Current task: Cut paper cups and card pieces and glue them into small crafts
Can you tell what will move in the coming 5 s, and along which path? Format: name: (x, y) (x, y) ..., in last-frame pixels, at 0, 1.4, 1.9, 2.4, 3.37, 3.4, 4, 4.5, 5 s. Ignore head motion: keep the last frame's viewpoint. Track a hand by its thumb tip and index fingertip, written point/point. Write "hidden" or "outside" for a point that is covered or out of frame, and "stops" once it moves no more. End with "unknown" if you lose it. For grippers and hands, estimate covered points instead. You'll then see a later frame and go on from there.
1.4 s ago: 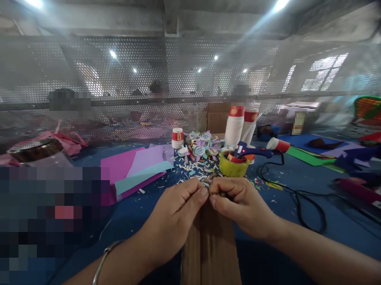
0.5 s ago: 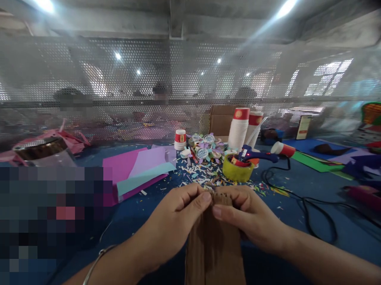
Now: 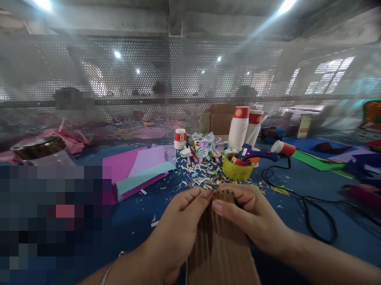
brown corrugated cardboard piece: (219, 245) (216, 233) (221, 238) (217, 228) (219, 226) (219, 226) (220, 217) (224, 216) (218, 212)
left hand: (221, 187)/(220, 206) (213, 188)/(208, 204) (219, 192)/(216, 204) (217, 195)/(227, 203) (215, 194)/(218, 210) (216, 194)/(220, 209) (220, 198)/(225, 211) (222, 193)/(229, 195) (216, 196)/(222, 208)
right hand: (210, 208)/(227, 217) (211, 220)/(217, 220) (212, 219)/(223, 223) (214, 220)/(219, 221) (212, 231)/(220, 234) (212, 231)/(221, 235) (214, 218)/(223, 225) (216, 211)/(226, 231) (212, 218)/(206, 225)

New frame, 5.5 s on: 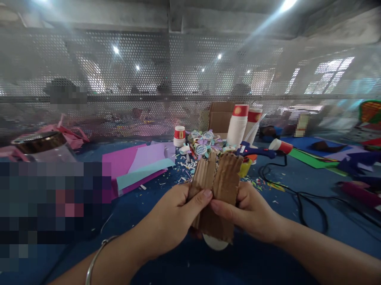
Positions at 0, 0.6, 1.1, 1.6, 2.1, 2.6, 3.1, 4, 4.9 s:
brown corrugated cardboard piece: (217, 198) (217, 185) (216, 183) (230, 170) (227, 160) (204, 186) (169, 176) (201, 202) (220, 215)
narrow brown cardboard strip: hidden hidden hidden (196, 174) (162, 164) (150, 246) stops
left hand: (216, 191)/(214, 210) (207, 180)/(206, 203) (204, 181)/(208, 197) (213, 181)/(211, 194) (172, 173)/(164, 161) (176, 171)/(174, 163) (172, 162)/(170, 163) (203, 201)/(200, 214) (222, 207)/(215, 223)
right hand: (211, 211)/(208, 223) (211, 212)/(209, 231) (203, 204)/(204, 224) (208, 193)/(218, 219) (211, 176)/(221, 193) (194, 212)/(205, 224) (217, 169)/(226, 182) (208, 200)/(209, 201) (221, 222)/(234, 222)

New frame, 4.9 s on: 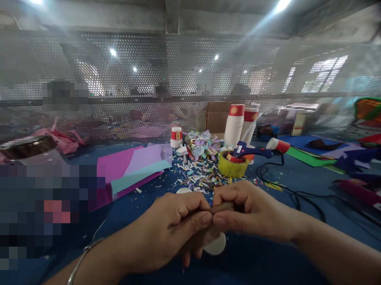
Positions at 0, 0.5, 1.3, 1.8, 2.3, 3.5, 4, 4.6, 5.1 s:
brown corrugated cardboard piece: (213, 220) (200, 220) (178, 202) (188, 213) (197, 211) (194, 217) (198, 203) (174, 187) (191, 198)
small brown cardboard scrap: hidden hidden (221, 176) hidden hidden (204, 200) stops
small brown cardboard scrap: hidden hidden hidden hidden hidden hidden (231, 202) (218, 178) hidden
left hand: (215, 212)/(208, 228) (203, 232)/(200, 243) (189, 181)/(192, 182) (206, 204)/(198, 183) (206, 214)/(204, 223) (217, 228)/(211, 232) (222, 210)/(212, 220) (183, 177)/(185, 179) (202, 203)/(199, 190)
right hand: (214, 228)/(227, 227) (207, 233)/(214, 241) (211, 179)/(222, 191) (200, 196)/(204, 201) (202, 213)/(208, 217) (210, 228)/(222, 238) (214, 217)/(220, 235) (207, 181)/(221, 195) (200, 200)/(208, 205)

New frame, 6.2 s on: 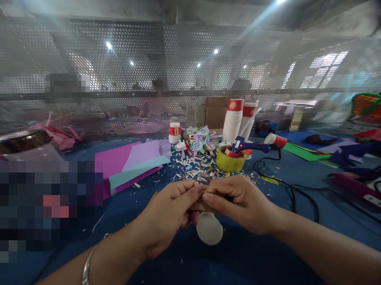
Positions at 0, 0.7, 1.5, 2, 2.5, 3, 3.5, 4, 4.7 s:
brown corrugated cardboard piece: (201, 203) (194, 196) (173, 170) (189, 174) (182, 172) (178, 174) (183, 176) (189, 173) (192, 177)
left hand: (208, 184)/(207, 204) (204, 204)/(201, 216) (184, 168)/(180, 175) (193, 177)/(193, 188) (188, 173)/(192, 176) (187, 175)/(184, 175) (193, 173)/(189, 177) (196, 171)/(187, 180) (200, 175)/(194, 182)
right hand: (205, 196)/(224, 211) (197, 218)/(200, 227) (205, 177)/(218, 189) (209, 171)/(211, 177) (222, 184)/(222, 186) (220, 175)/(224, 178) (204, 172)/(214, 178) (198, 172)/(201, 177) (200, 175)/(203, 189)

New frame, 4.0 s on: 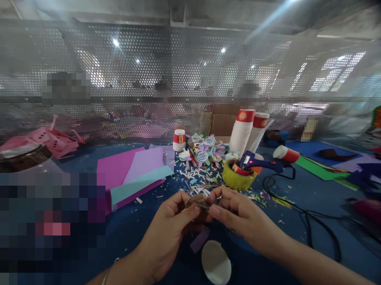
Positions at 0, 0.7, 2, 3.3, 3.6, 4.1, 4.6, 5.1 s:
brown corrugated cardboard piece: (198, 203) (201, 209) (188, 198) (198, 219) (200, 224) (184, 205) (193, 216) (206, 229)
left hand: (206, 204)/(195, 211) (212, 211)/(204, 216) (197, 195)/(194, 203) (212, 231)/(203, 239) (208, 229)/(199, 244) (196, 206)/(194, 214) (201, 220)/(203, 225) (204, 238)/(199, 254)
right hand: (208, 205)/(210, 206) (211, 210)/(213, 224) (220, 193)/(230, 200) (217, 210)/(222, 225) (214, 227)/(226, 240) (217, 195)/(214, 203) (207, 222)/(209, 234) (216, 236)/(231, 249)

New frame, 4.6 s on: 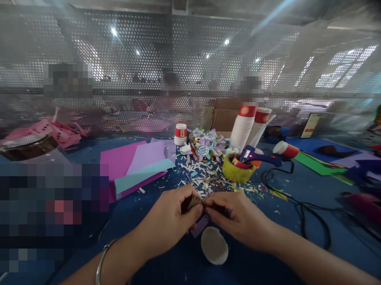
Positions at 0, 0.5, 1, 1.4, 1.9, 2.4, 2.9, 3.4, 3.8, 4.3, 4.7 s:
brown corrugated cardboard piece: (193, 203) (206, 214) (196, 200) (188, 190) (198, 201) (209, 213) (200, 202) (193, 193) (195, 200) (197, 212) (199, 217)
left hand: (202, 207)/(203, 212) (204, 222)/(200, 236) (205, 226)/(222, 226) (198, 193)/(193, 196) (209, 205)/(203, 215) (204, 219)/(196, 233) (215, 222)/(227, 225) (202, 192)/(201, 198) (207, 209)/(205, 212) (205, 219)/(192, 231) (205, 226)/(202, 236)
right hand: (207, 209)/(209, 220) (215, 221)/(228, 232) (223, 190)/(227, 205) (212, 183)/(209, 187) (211, 207)/(212, 213) (217, 220)/(227, 229) (220, 186)/(223, 199) (208, 193)/(205, 196) (208, 199)/(206, 204) (208, 208)/(206, 210) (211, 219)/(213, 224)

